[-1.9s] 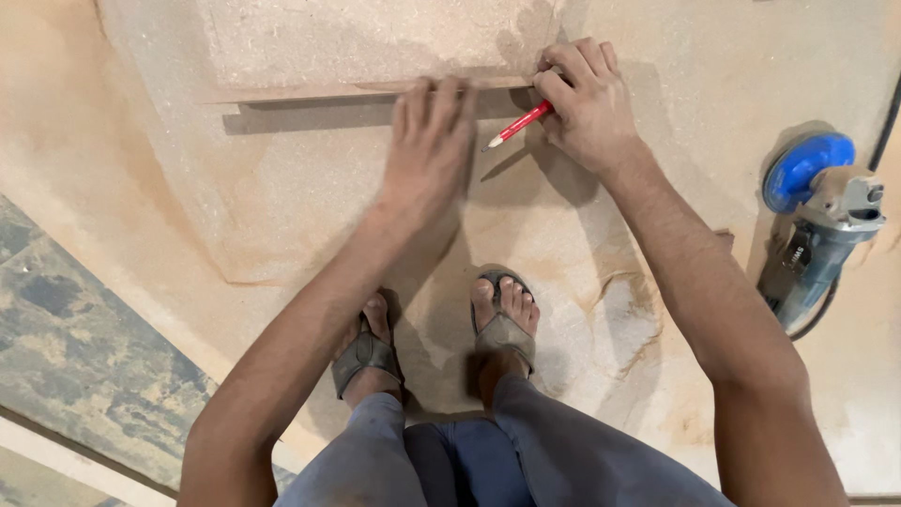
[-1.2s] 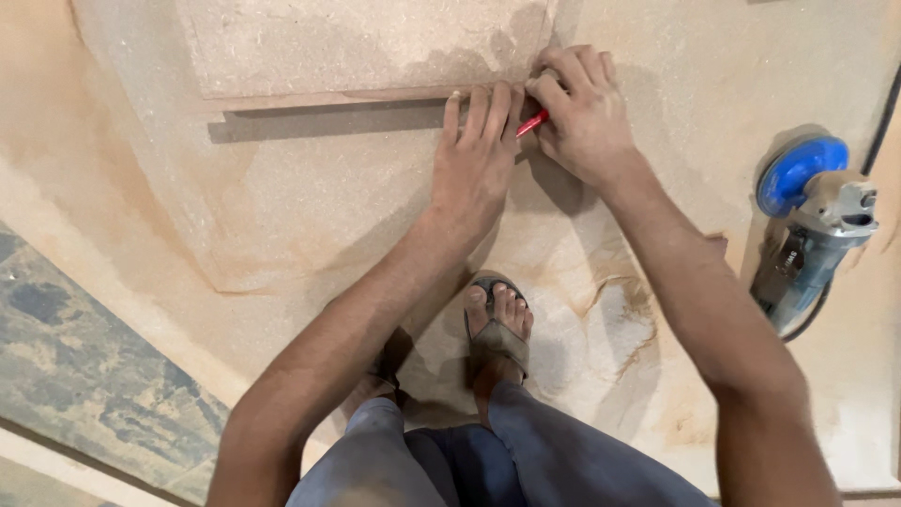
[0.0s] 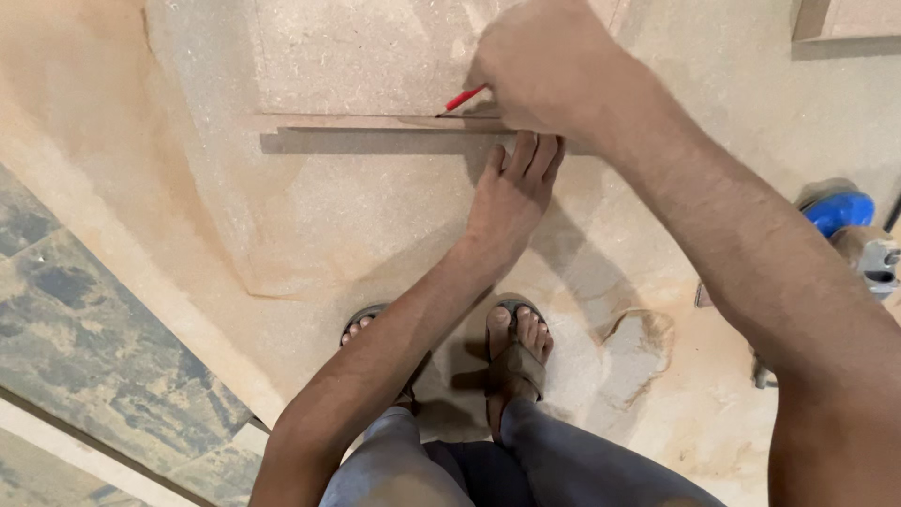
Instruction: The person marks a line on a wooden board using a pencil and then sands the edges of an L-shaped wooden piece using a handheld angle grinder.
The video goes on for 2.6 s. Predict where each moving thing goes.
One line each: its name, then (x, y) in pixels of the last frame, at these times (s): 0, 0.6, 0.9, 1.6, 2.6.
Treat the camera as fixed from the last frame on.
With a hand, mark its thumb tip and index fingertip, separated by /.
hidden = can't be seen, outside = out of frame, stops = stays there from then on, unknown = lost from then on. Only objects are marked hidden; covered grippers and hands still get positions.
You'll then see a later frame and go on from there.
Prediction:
red pencil: (466, 97) (587, 104) (468, 109) (611, 84) (648, 423)
thin wooden straightedge strip: (429, 123) (434, 123) (428, 130) (452, 121) (655, 346)
left hand: (525, 195)/(551, 135) (533, 180)/(554, 125) (539, 191)/(551, 146) (519, 212)/(556, 162) (445, 179)/(435, 170)
right hand: (506, 85)/(484, 80) (631, 95)/(612, 90) (504, 108)/(490, 102) (636, 124)/(651, 91) (642, 438)/(643, 437)

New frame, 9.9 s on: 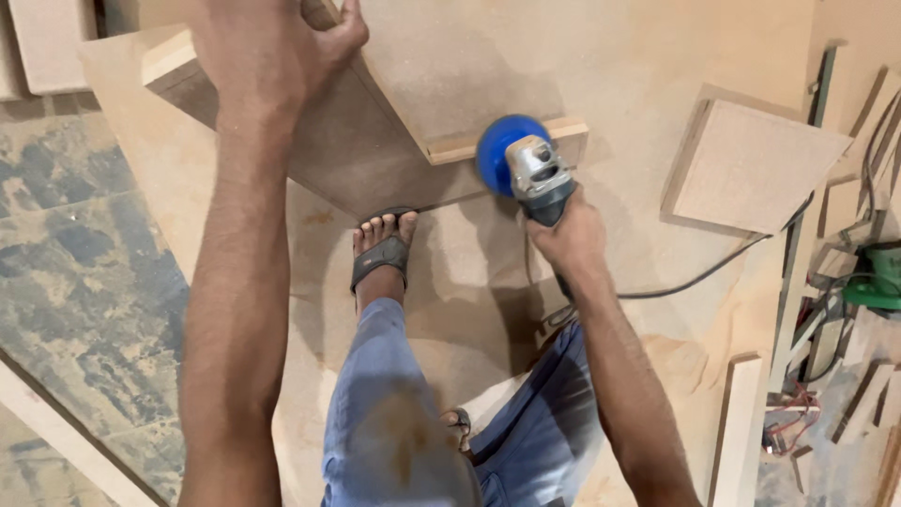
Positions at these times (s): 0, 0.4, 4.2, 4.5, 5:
angle grinder with blue disc: (538, 180) (630, 164) (613, 162) (549, 182) (611, 161)
right hand: (527, 217)/(564, 190) (614, 196)/(638, 176) (588, 197)/(618, 173) (538, 218)/(572, 194) (592, 197)/(625, 168)

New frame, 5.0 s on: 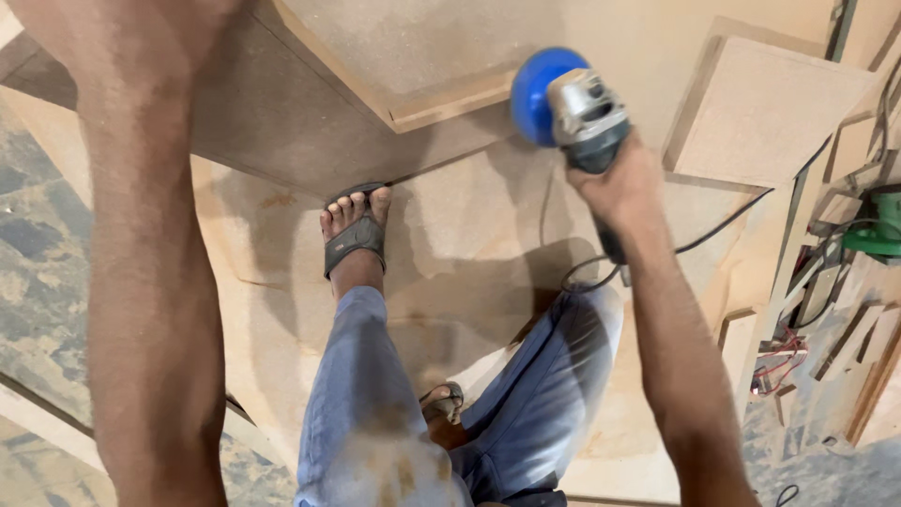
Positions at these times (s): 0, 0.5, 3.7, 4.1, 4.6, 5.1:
L-shaped wooden board: hidden hidden (283, 147) (303, 157) (300, 166) (309, 152)
angle grinder with blue disc: (588, 124) (631, 113) (663, 105) (538, 147) (474, 149) (563, 135)
right hand: (568, 167)/(606, 130) (605, 151)/(640, 120) (637, 143)/(664, 114) (525, 194)/(569, 147) (469, 190)/(509, 150) (556, 188)/(589, 136)

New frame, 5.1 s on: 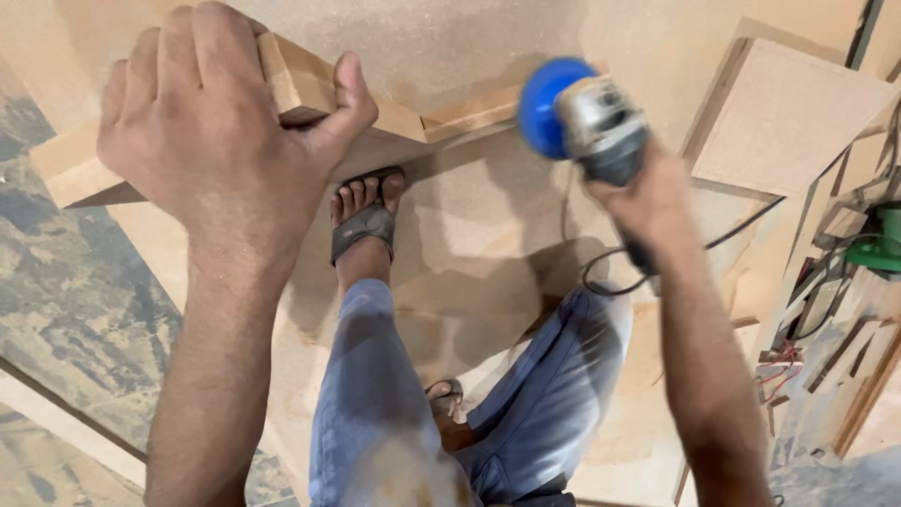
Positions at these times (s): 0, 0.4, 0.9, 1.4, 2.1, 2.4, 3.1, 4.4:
L-shaped wooden board: (383, 138) (386, 135) (392, 123) (391, 124) (401, 119) (400, 114) (386, 117) hidden
angle grinder with blue disc: (602, 135) (679, 124) (517, 132) (506, 135) (684, 109) (704, 106) (510, 122) (689, 120)
left hand: (299, 72)/(242, 69) (312, 68)/(250, 75) (331, 83)/(259, 97) (335, 84)/(259, 93) (317, 94)/(257, 102) (316, 93)/(259, 106) (331, 90)/(261, 100) unknown
right hand: (591, 188)/(627, 138) (647, 164)/(684, 133) (515, 178)/(556, 137) (510, 184)/(546, 134) (661, 154)/(688, 113) (674, 145)/(702, 119) (515, 167)/(547, 122) (649, 159)/(676, 134)

